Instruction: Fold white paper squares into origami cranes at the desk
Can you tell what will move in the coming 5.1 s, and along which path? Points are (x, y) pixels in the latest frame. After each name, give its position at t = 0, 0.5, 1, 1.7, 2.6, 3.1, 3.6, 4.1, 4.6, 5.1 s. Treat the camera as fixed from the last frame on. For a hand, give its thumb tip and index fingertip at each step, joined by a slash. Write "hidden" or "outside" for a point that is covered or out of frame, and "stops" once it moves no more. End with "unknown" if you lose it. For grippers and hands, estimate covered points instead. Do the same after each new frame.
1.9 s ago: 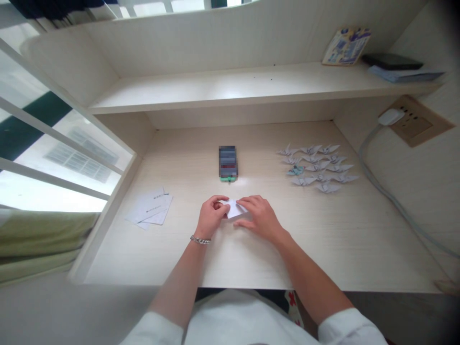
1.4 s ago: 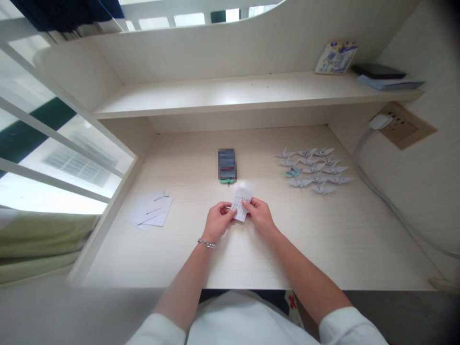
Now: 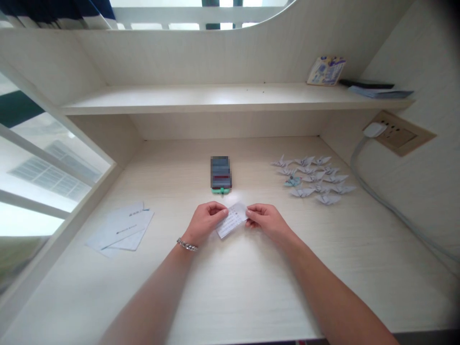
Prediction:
white paper square with writing: (232, 220) (230, 230) (227, 234) (229, 235) (229, 236) (230, 236) (229, 235) stops
left hand: (229, 212)/(229, 213) (231, 222)/(232, 220) (230, 222)/(233, 220) (231, 224)/(236, 225) (234, 223)/(236, 221) (236, 227)/(236, 222) (231, 225)/(236, 220) (233, 223)/(235, 218) (233, 224)/(235, 223) (234, 225)/(235, 223)
right hand: (247, 212)/(244, 214) (242, 220)/(238, 219) (242, 224)/(237, 218) (242, 221)/(236, 219) (240, 224)/(236, 223) (239, 227)/(235, 226) (239, 227)/(235, 225) (239, 224)/(237, 221) stops

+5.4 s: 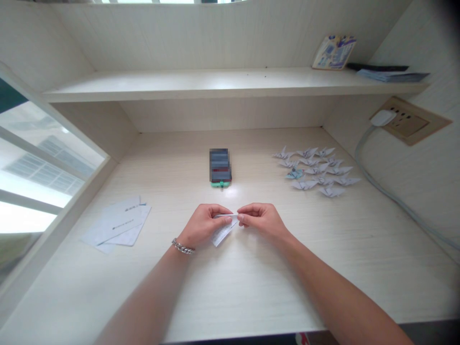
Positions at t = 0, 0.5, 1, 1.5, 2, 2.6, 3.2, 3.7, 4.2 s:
right hand: (240, 219)/(237, 214) (246, 209)/(240, 207) (240, 218)/(236, 216) (240, 218)/(237, 217) (239, 218)/(237, 217) (239, 218)/(236, 216) (240, 216)/(237, 217) (241, 221)/(237, 225) (245, 215)/(242, 219)

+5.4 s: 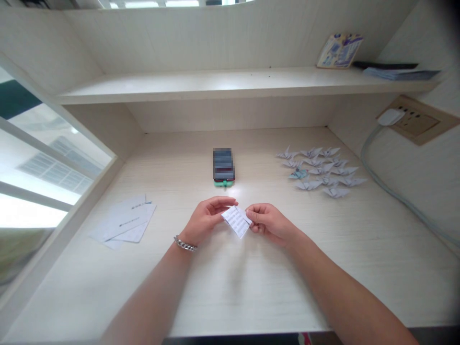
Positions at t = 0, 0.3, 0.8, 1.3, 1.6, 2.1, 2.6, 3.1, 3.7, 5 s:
white paper square with writing: (237, 220) (239, 207) (237, 219) (234, 223) (234, 220) (233, 221) (235, 229) (236, 224) (234, 224) (230, 218)
left hand: (232, 214)/(234, 201) (232, 211)/(231, 209) (233, 215)/(235, 212) (232, 214)/(237, 213) (232, 213)/(233, 211) (230, 211)/(231, 209) (236, 218)/(239, 217) (232, 214)/(236, 209) stops
right hand: (247, 215)/(248, 221) (250, 203)/(242, 211) (245, 214)/(240, 210) (243, 215)/(238, 212) (245, 216)/(238, 214) (250, 215)/(240, 208) (243, 218)/(238, 219) (242, 219)/(237, 215) stops

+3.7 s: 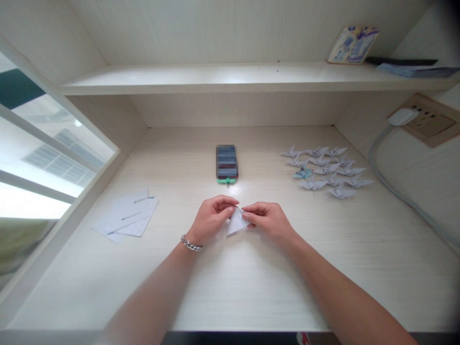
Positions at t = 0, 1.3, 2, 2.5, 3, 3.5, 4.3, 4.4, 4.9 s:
left hand: (236, 210)/(238, 205) (240, 211)/(239, 207) (238, 211)/(237, 208) (237, 212)/(236, 209) (239, 210)/(237, 209) (239, 209)/(238, 212) (240, 209)/(240, 211) (240, 209)/(239, 211) (242, 212)/(242, 214)
right hand: (245, 216)/(240, 212) (245, 215)/(241, 211) (248, 213)/(246, 207) (246, 213)/(245, 221) (245, 213)/(247, 221) (244, 214)/(245, 220) stops

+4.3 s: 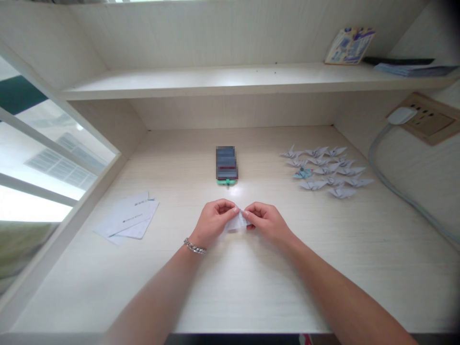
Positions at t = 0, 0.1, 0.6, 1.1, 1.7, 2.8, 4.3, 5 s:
white paper square with writing: (236, 221) (237, 221) (241, 223) (230, 209) (245, 225) stops
left hand: (240, 210)/(239, 212) (239, 209)/(239, 212) (242, 213)/(242, 215) (226, 200)/(225, 201) (243, 214)/(244, 216) (235, 219)/(244, 213) (243, 217)/(242, 213) (242, 213)/(242, 215)
right hand: (245, 213)/(244, 219) (245, 214)/(244, 219) (245, 215)/(243, 219) (253, 216)/(251, 218) (249, 217)/(247, 221) (252, 207)/(253, 210) (246, 215)/(245, 217) (244, 216)/(244, 217)

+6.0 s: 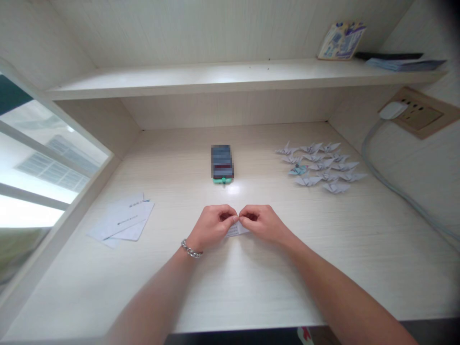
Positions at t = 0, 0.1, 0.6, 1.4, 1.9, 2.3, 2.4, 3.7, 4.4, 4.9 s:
white paper square with writing: (237, 228) (237, 227) (230, 217) (237, 213) (233, 204) (231, 205) (231, 205) (237, 208) (230, 204) (232, 205)
left hand: (237, 218)/(240, 222) (236, 216)/(237, 220) (227, 206)/(226, 210) (230, 212)/(237, 210) (229, 204)/(227, 198) (226, 203)/(222, 199) (225, 202)/(222, 198) (229, 209)/(230, 217) (226, 202)/(228, 204) (221, 207)/(221, 213)
right hand: (244, 220)/(240, 224) (246, 219)/(242, 224) (252, 207)/(249, 210) (244, 208)/(244, 207) (236, 209)/(233, 204) (228, 202)/(230, 202) (232, 204)/(231, 199) (238, 199)/(238, 201) (230, 197)/(229, 197) (236, 193)/(236, 196)

